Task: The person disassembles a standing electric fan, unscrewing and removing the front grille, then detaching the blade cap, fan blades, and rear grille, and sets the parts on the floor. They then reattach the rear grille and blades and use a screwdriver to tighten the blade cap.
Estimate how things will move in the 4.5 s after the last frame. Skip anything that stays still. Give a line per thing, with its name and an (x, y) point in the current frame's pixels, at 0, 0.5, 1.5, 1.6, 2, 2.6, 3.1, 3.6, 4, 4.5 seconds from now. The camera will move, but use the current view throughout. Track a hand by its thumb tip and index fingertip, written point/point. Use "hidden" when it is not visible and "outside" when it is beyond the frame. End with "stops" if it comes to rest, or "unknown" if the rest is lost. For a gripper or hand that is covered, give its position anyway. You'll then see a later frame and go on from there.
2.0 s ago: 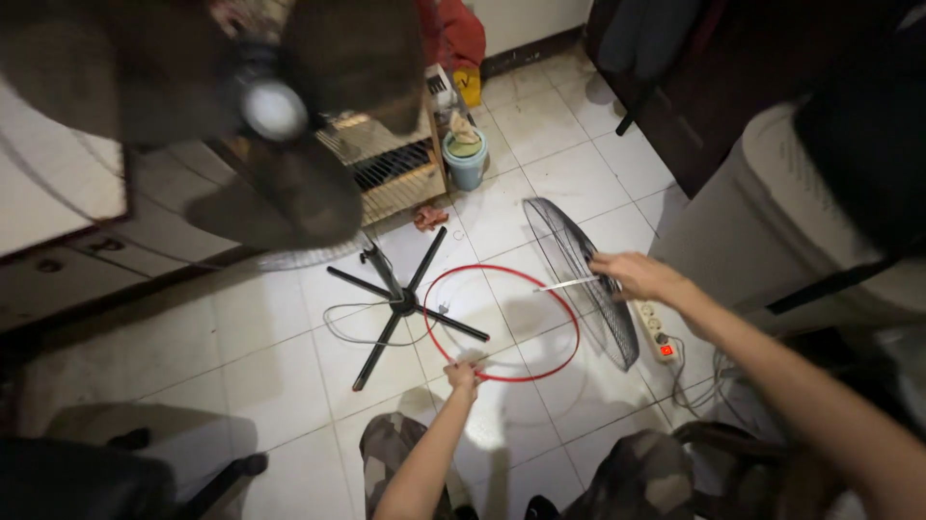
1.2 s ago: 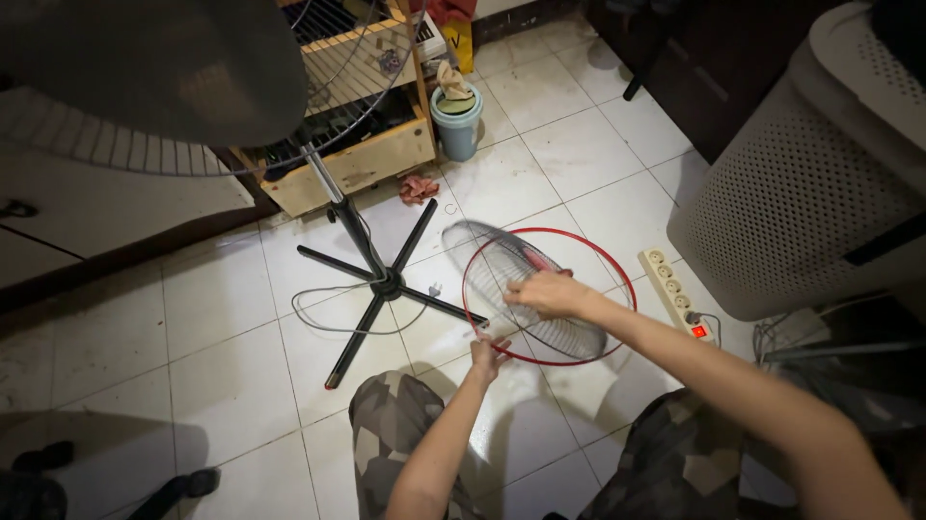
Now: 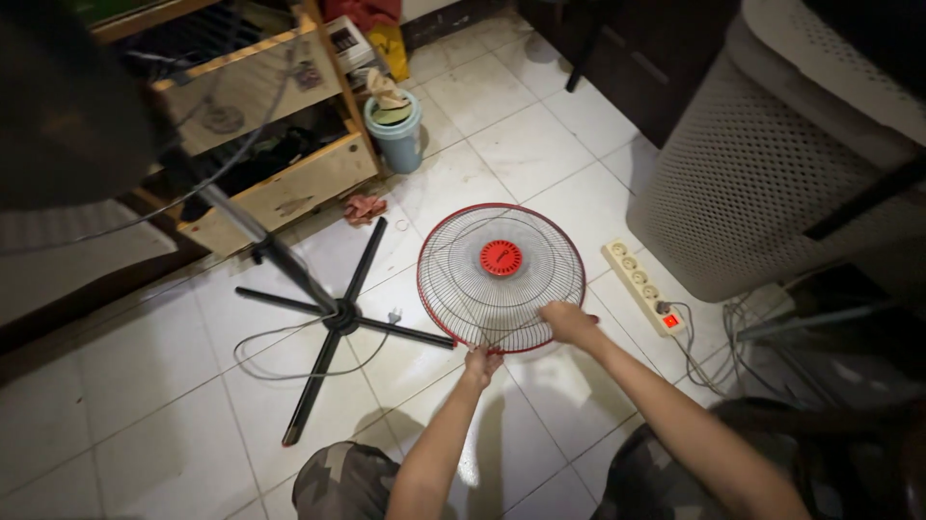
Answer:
red grille rim ring: (501, 279) (509, 272) (522, 270) stops
screwdriver with dark red handle: (576, 315) (615, 324) (618, 313) (600, 305) (516, 343) (484, 357) (488, 364) stops
left hand: (489, 327)/(495, 328) (508, 327)/(516, 325) (507, 331)/(484, 327) (493, 314)/(470, 308) (434, 327)/(430, 323) (396, 348)/(392, 338) (406, 361)/(396, 350) (420, 376)/(410, 364) (423, 375)/(413, 361) (395, 346)/(391, 330)
right hand: (547, 323)/(534, 315) (601, 341)/(607, 324) (605, 316)/(606, 304) (587, 304)/(588, 291) (504, 349)/(501, 342) (471, 360)/(470, 343) (487, 365)/(489, 353) (496, 376)/(499, 349) (494, 371)/(504, 363) (441, 283)/(443, 278)

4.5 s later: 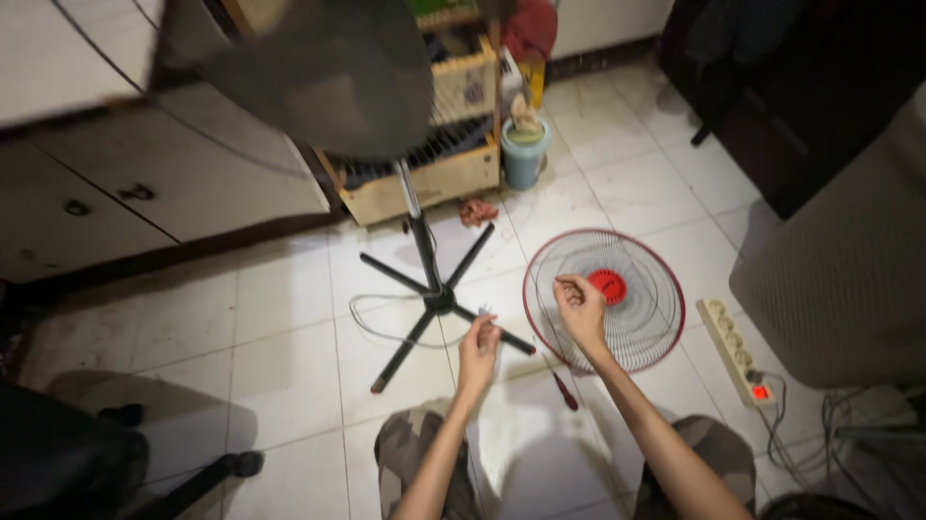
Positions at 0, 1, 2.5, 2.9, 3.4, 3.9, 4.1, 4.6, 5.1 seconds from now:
black three-blade fan propeller: (326, 65) (326, 65) (399, 51) (399, 53) (404, 63) (405, 57) (399, 36) (390, 19) (394, 36)
left hand: (500, 324)/(498, 310) (353, 207)/(351, 191) outside outside outside outside outside outside outside
right hand: (551, 281)/(553, 278) (391, 12)/(410, 19) outside outside outside outside outside outside outside

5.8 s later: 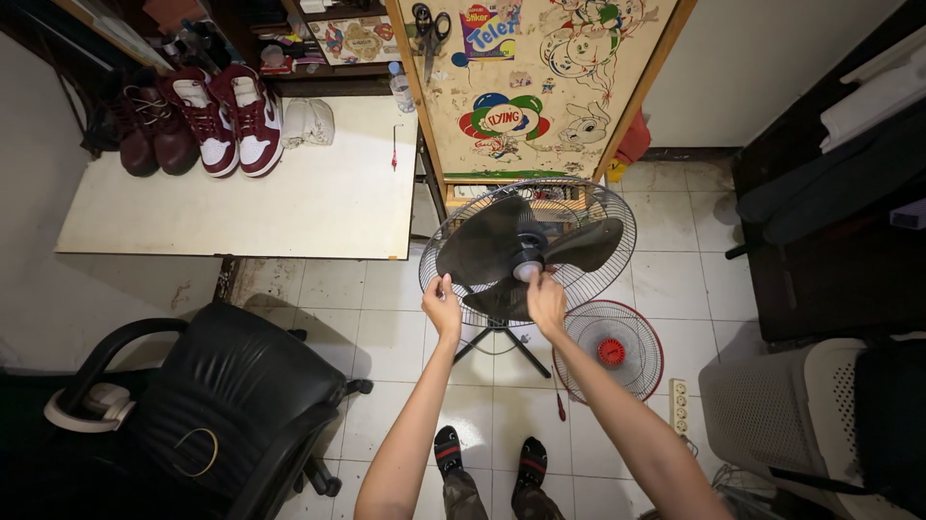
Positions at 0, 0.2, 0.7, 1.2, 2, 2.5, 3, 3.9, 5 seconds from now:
right hand: (523, 259)/(536, 270) (519, 272)/(539, 268) (522, 268)/(536, 267) (522, 263)/(534, 268) (515, 262)/(534, 264) (517, 275)/(544, 262) (528, 249)/(520, 279) (526, 249)/(516, 287) (512, 267)/(540, 261)

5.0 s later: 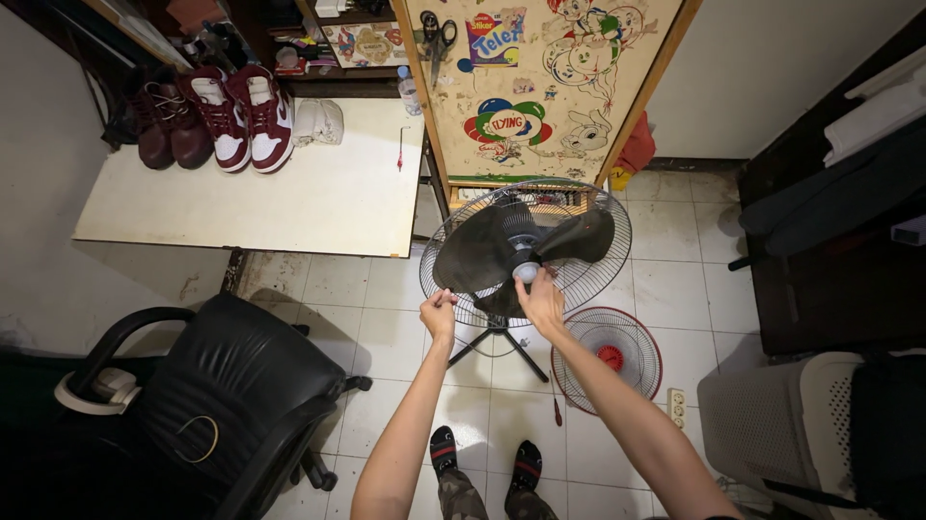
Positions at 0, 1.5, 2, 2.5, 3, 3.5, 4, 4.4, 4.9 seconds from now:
left hand: (448, 277)/(452, 279) (450, 280)/(456, 284) (449, 281)/(455, 285) (448, 281)/(454, 284) (449, 282)/(453, 285) (451, 282)/(455, 283) (454, 284)/(459, 287) (509, 281)/(506, 253) (513, 288)/(500, 253)
right hand: (508, 266)/(535, 262) (510, 266)/(535, 264) (523, 257)/(533, 265) (533, 249)/(513, 287) (512, 265)/(534, 264) (515, 262)/(535, 271) (541, 254)/(510, 275) (506, 272)/(541, 259) (523, 255)/(522, 277)

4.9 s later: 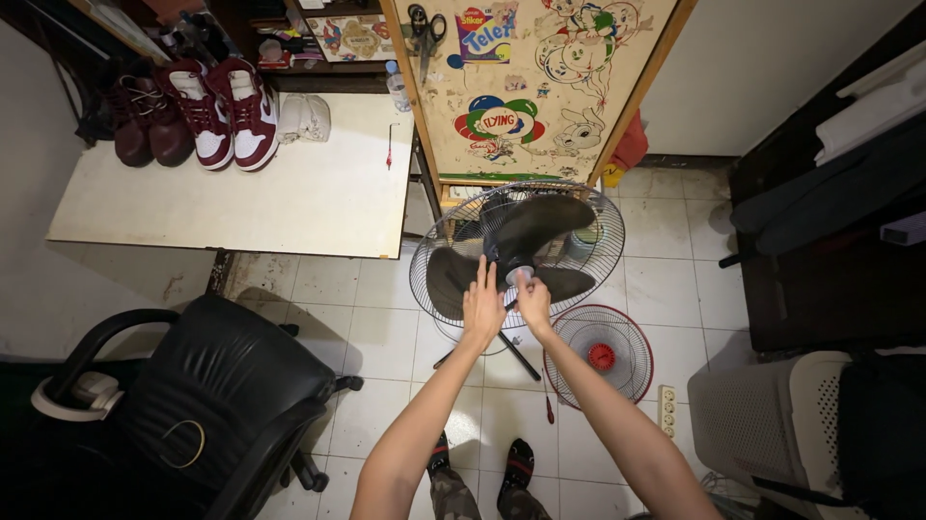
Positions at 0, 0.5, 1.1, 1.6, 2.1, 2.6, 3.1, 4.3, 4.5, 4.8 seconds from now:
round white blade cap: (519, 277) (519, 282) (516, 282) (522, 336) (532, 355) (550, 380) (552, 390) (580, 399) (578, 400) (578, 422)
left hand: (504, 291)/(491, 256) (492, 295)/(488, 282) (506, 283)/(507, 263) (529, 322)/(518, 307) (540, 363)/(525, 335) (538, 395)/(531, 362) (550, 390)/(554, 376) (536, 397)/(537, 391) (539, 401)/(540, 395) (546, 411)/(548, 404)
right hand: (515, 258)/(514, 280) (534, 259)/(503, 278) (518, 258)/(503, 276) (513, 326)/(511, 325) (520, 362)/(533, 333) (539, 396)/(550, 363) (547, 399)/(564, 381) (578, 381)/(591, 388) (572, 392)/(584, 391) (569, 419)/(589, 416)

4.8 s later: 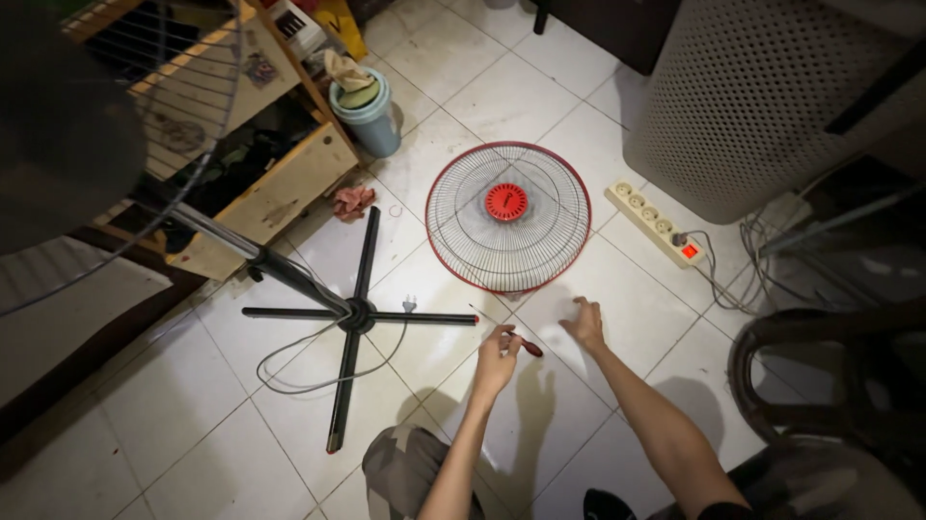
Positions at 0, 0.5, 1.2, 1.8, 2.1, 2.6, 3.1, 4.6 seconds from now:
black three-blade fan propeller: (61, 130) (61, 130) (61, 130) (61, 130) (61, 130) (61, 130) (61, 130) outside
standing fan with rear grille and black base: (181, 214) (181, 214) (181, 214) (181, 214) (131, 152) (117, 159) (122, 170) outside
left hand: (518, 338)/(513, 328) (526, 336)/(523, 327) (461, 302)/(465, 294) (135, 355)/(73, 343) outside outside outside outside
right hand: (556, 320)/(573, 292) (563, 328)/(576, 299) (538, 271)/(549, 251) (326, 202)/(336, 154) outside (192, 96)/(193, 31) (220, 118)/(228, 76) outside

